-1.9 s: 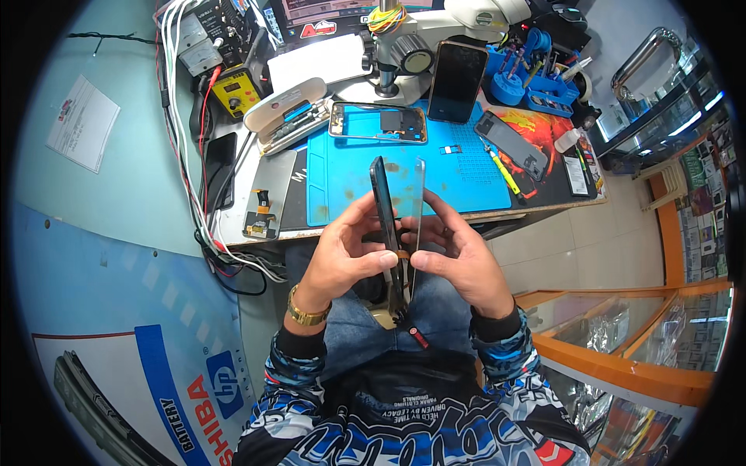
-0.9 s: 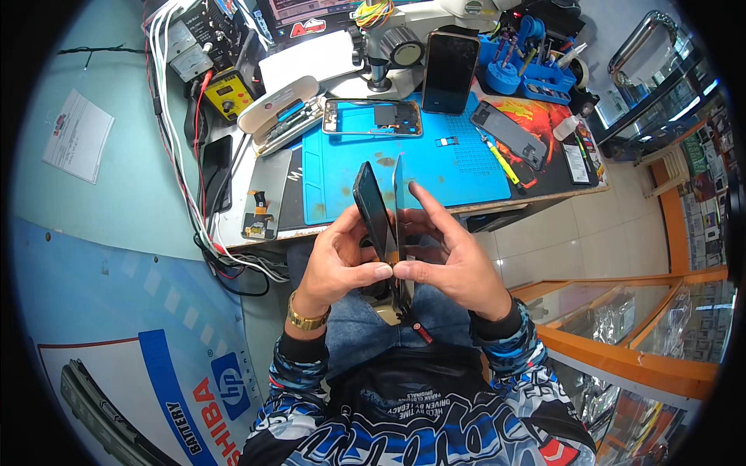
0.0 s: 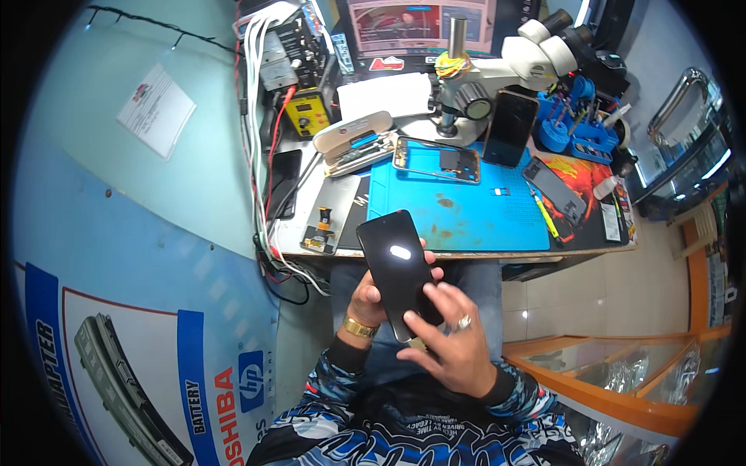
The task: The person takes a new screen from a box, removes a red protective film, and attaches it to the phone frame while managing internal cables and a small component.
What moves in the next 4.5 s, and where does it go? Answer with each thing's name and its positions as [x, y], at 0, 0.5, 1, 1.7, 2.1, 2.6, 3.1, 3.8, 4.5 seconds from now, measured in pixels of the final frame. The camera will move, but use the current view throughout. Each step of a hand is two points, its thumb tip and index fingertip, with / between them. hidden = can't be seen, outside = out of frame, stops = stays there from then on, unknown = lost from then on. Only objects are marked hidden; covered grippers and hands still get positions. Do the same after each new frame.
phone chassis with exposed circuit boards: hidden hidden hidden hidden [426, 238] [420, 265] [426, 266] [441, 235] [444, 222]
black replacement phone screen: [400, 274] [403, 270] [390, 290] [398, 293] hidden hidden hidden hidden hidden
left hand: [374, 296]/[418, 241] [374, 273]/[384, 213] [353, 294]/[375, 222] [359, 281]/[391, 231] [393, 260]/[384, 229] [410, 274]/[413, 253] [418, 277]/[425, 264] [407, 242]/[427, 240] [412, 239]/[398, 227]
right hand: [404, 354]/[410, 318] [433, 325]/[425, 309] [425, 349]/[413, 348] [432, 342]/[423, 339] [460, 279]/[461, 270] [444, 323]/[460, 291] [451, 325]/[447, 303] [442, 282]/[438, 264] [431, 264]/[435, 251]

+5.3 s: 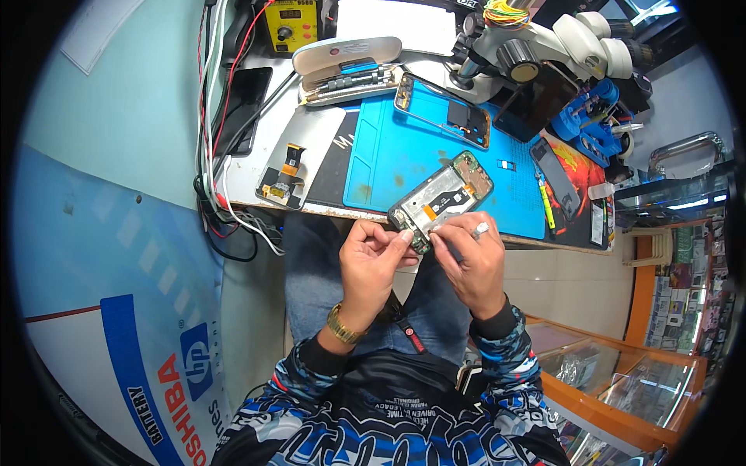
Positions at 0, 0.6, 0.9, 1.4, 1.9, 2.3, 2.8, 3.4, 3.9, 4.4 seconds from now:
phone chassis with exposed circuit boards: [441, 199] [441, 200] [441, 200] [441, 200] [441, 201] [444, 202] [450, 209] [448, 207] [450, 207] [461, 219]
left hand: [404, 233]/[385, 237] [405, 233]/[388, 235] [406, 234]/[389, 236] [406, 234]/[389, 235] [414, 236]/[396, 229] [413, 248]/[404, 230] [417, 262]/[407, 243] [416, 263]/[407, 243] [422, 266]/[410, 249] [421, 285]/[410, 267]
right hand: [434, 240]/[440, 235] [435, 254]/[435, 241] [431, 262]/[430, 246] [428, 259]/[430, 242] [433, 265]/[439, 249] [427, 256]/[426, 246] [430, 261]/[428, 251] [431, 258]/[426, 252] [436, 259]/[430, 250] [439, 276]/[433, 258]

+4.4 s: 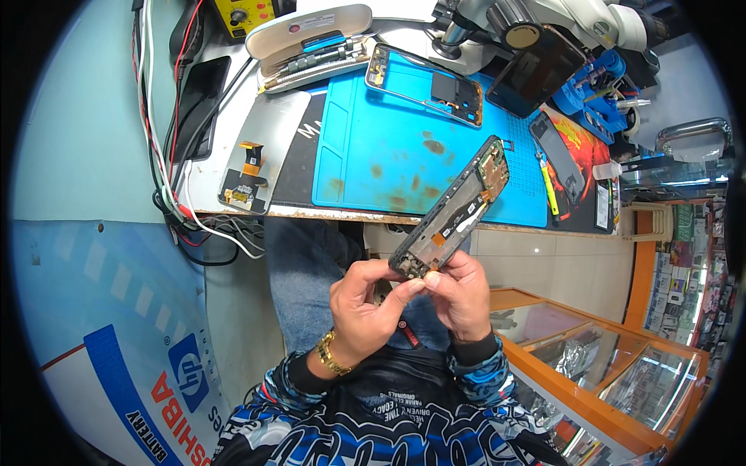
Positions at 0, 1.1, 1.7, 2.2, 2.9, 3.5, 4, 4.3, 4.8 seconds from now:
phone chassis with exposed circuit boards: [452, 210] [470, 224] [466, 218] [474, 231] [447, 238] [398, 333] stops
left hand: [410, 285]/[395, 268] [416, 292]/[398, 272] [411, 272]/[402, 246] [415, 278]/[407, 256] [381, 234]/[381, 213] [393, 306]/[397, 295] [373, 313]/[382, 299] stops
right hand: [429, 276]/[421, 254] [427, 284]/[426, 256] [423, 276]/[418, 259] [429, 277]/[422, 258] [467, 273]/[494, 239] [381, 320]/[387, 288] [379, 321]/[384, 288] [377, 319]/[381, 290] [375, 316]/[381, 293]

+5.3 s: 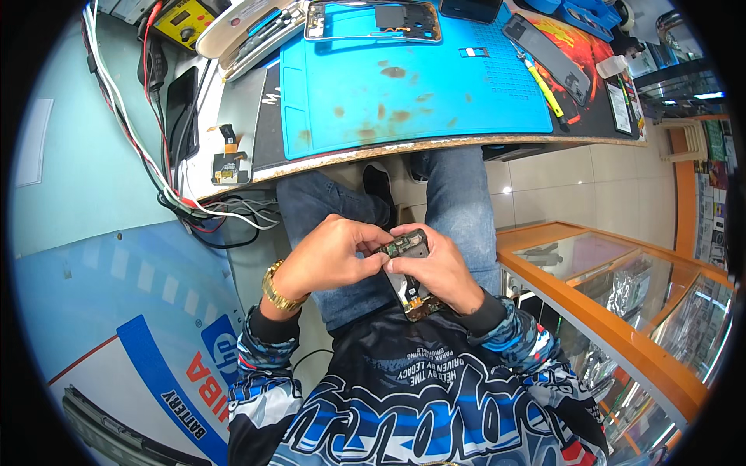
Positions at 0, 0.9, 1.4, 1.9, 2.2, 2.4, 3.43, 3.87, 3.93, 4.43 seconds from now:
phone chassis with exposed circuit boards: [411, 275] [409, 274] [412, 279] [412, 271] [404, 255] [389, 239] [409, 215] [410, 212] [410, 213] [419, 110]
left hand: [380, 259]/[389, 244] [381, 262]/[387, 247] [389, 263]/[396, 257] [387, 250]/[391, 257] [370, 226]/[381, 233] [341, 221]/[356, 223] [354, 232]/[363, 227] [360, 243]/[367, 234] [367, 242]/[370, 231] [408, 156]/[396, 104]
right hand: [388, 265]/[394, 236] [394, 266]/[392, 244] [401, 271]/[398, 242] [400, 264]/[397, 232] [411, 247]/[400, 224] [420, 257]/[409, 233] [457, 214]/[450, 188] [448, 215]/[438, 188] [449, 212]/[437, 190] [467, 104]/[451, 94]

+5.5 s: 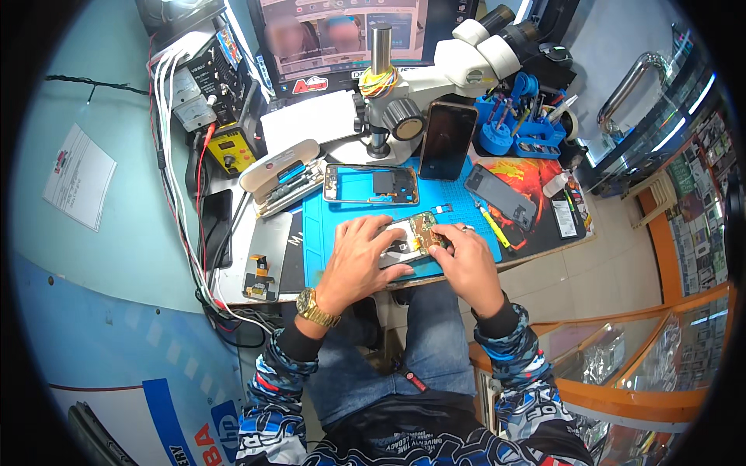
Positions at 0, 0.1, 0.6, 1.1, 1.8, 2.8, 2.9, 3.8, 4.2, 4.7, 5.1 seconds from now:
left hand: [408, 271]/[400, 236] [407, 271]/[401, 236] [405, 266]/[401, 232] [404, 269]/[401, 234] [392, 260]/[400, 249] [394, 269]/[403, 253] [394, 268]/[402, 253] [394, 267]/[400, 252] stops
right hand: [434, 250]/[437, 233] [435, 249]/[438, 234] [415, 244]/[424, 244] [414, 236]/[412, 217] [428, 260]/[430, 244] [422, 278]/[420, 251] [422, 278]/[420, 251] [424, 277]/[421, 249] [424, 272]/[428, 243] [423, 276]/[422, 246] [424, 270]/[420, 241]

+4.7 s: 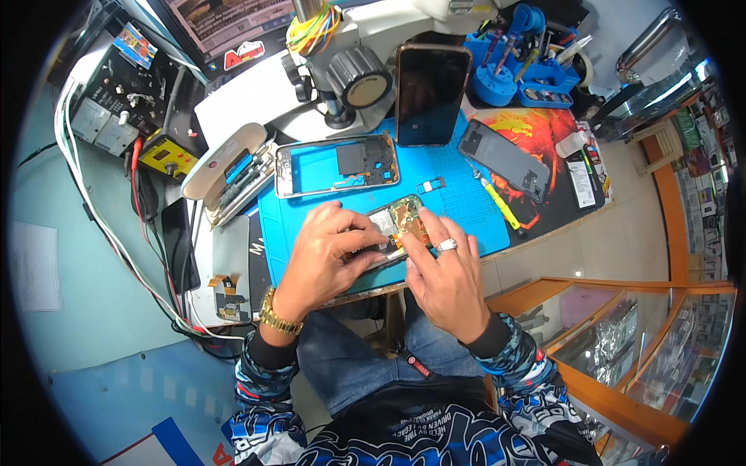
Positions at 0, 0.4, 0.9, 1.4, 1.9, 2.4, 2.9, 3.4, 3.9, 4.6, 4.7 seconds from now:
phone chassis with exposed circuit boards: [377, 233] [380, 232] [378, 236] [374, 230] [376, 226] [343, 257] [336, 255] [340, 264] [339, 267] [342, 272] [343, 271]
left hand: [376, 262]/[380, 245] [380, 257]/[382, 239] [384, 249]/[380, 222] [375, 258]/[360, 208] [376, 259]/[356, 200] [325, 274]/[334, 254] [326, 295]/[308, 268] [317, 247]/[315, 243] [320, 246]/[316, 245] [319, 235]/[310, 245] [319, 235]/[311, 244]
right hand: [415, 269]/[408, 235] [414, 261]/[406, 229] [417, 254]/[410, 229] [388, 296]/[378, 283] [373, 301]/[359, 288] [373, 312]/[364, 284] [385, 269]/[378, 250] [383, 289]/[381, 268] [384, 291]/[382, 264] [375, 319]/[368, 297] [371, 318]/[362, 296]

